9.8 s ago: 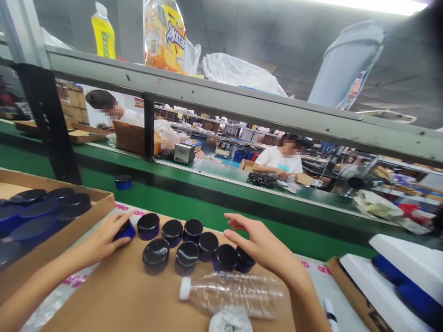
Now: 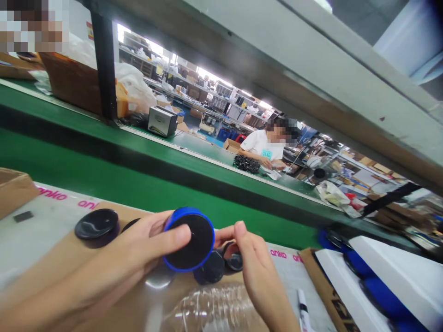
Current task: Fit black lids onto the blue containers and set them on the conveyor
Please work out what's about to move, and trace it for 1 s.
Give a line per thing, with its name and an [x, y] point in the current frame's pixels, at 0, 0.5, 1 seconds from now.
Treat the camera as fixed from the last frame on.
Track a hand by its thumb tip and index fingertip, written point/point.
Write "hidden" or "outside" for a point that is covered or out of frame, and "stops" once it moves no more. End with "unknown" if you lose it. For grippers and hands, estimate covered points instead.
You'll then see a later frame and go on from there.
blue container with black lid: [188, 240] [190, 254] [194, 260]
left hand: [197, 234]/[211, 233] [168, 210]/[204, 221] [185, 210]/[197, 214]
right hand: [231, 219]/[206, 244] [190, 304]/[214, 214] unknown

